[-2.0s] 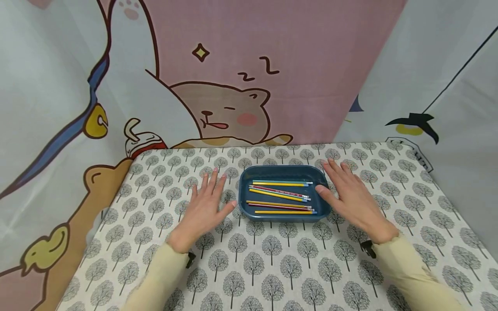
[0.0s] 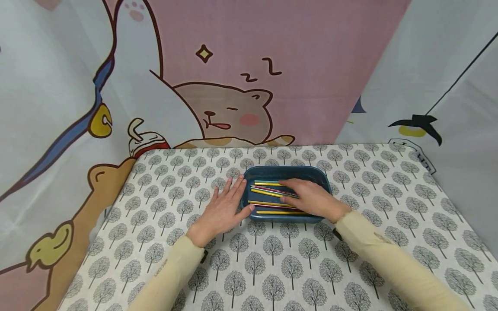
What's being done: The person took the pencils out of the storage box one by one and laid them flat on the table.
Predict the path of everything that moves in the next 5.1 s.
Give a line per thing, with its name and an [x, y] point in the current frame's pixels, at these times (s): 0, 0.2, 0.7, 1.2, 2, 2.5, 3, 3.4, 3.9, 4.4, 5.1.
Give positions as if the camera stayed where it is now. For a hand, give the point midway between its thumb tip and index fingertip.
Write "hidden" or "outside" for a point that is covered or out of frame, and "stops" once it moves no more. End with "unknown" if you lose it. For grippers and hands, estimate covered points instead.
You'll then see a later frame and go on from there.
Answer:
red pencil: [282, 192] [282, 192] [282, 191] [282, 194] [281, 197] [285, 190] [292, 185] [300, 185] [315, 186] [339, 188] [358, 194]
right hand: [286, 190] [285, 192] [285, 194] [286, 196] [285, 198] [289, 192] [297, 188] [307, 187] [323, 188] [347, 191] [366, 197]

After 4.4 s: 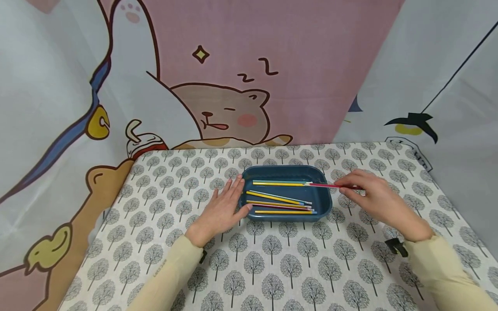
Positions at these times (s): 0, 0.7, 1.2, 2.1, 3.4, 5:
red pencil: [336, 187] [355, 193] [361, 195] [360, 203] [360, 206] hidden
right hand: [344, 189] [363, 195] [369, 196] [365, 204] [365, 204] [307, 172]

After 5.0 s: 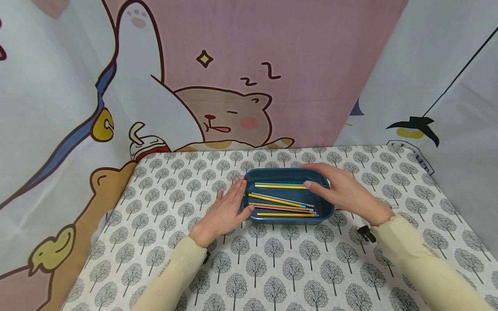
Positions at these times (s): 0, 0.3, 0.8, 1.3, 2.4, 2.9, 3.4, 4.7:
right hand: [309, 175] [297, 172] [284, 172] [274, 177] [271, 185] [274, 188] [273, 193] [271, 185]

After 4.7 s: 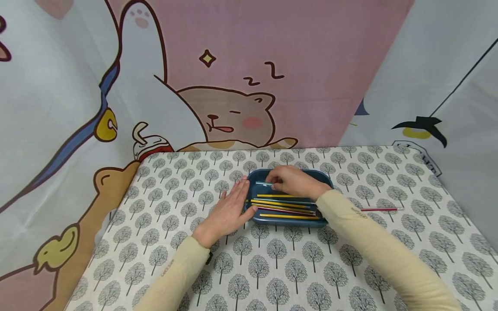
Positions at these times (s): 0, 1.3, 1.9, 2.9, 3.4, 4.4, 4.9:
light blue pencil: [286, 187] [306, 179] [325, 187] [356, 199] [367, 207] [371, 214] [371, 215]
right hand: [274, 186] [297, 179] [317, 185] [349, 200] [359, 209] [367, 216] [364, 216]

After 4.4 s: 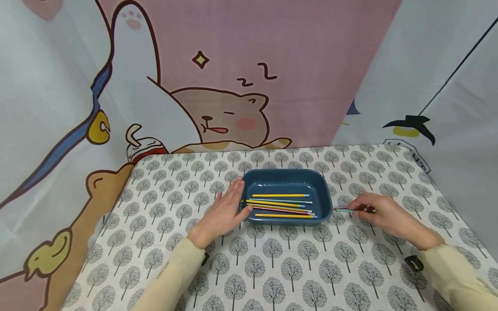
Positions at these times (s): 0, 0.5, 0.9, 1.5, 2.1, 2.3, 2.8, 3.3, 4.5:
right hand: [359, 214] [357, 214] [355, 214] [354, 215] [353, 216] [353, 216] [354, 212] [354, 195] [303, 187]

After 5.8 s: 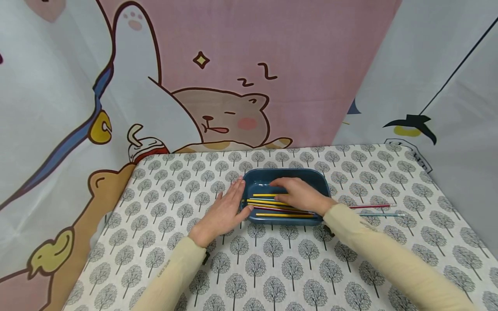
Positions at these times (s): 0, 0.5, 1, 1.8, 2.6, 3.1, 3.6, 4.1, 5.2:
yellow pencil: [279, 195] [279, 195] [280, 196] [282, 199] [283, 198] [285, 192] [291, 188] [299, 188] [323, 192]
right hand: [277, 192] [276, 195] [277, 198] [279, 201] [280, 198] [282, 193] [288, 189] [296, 190] [322, 194]

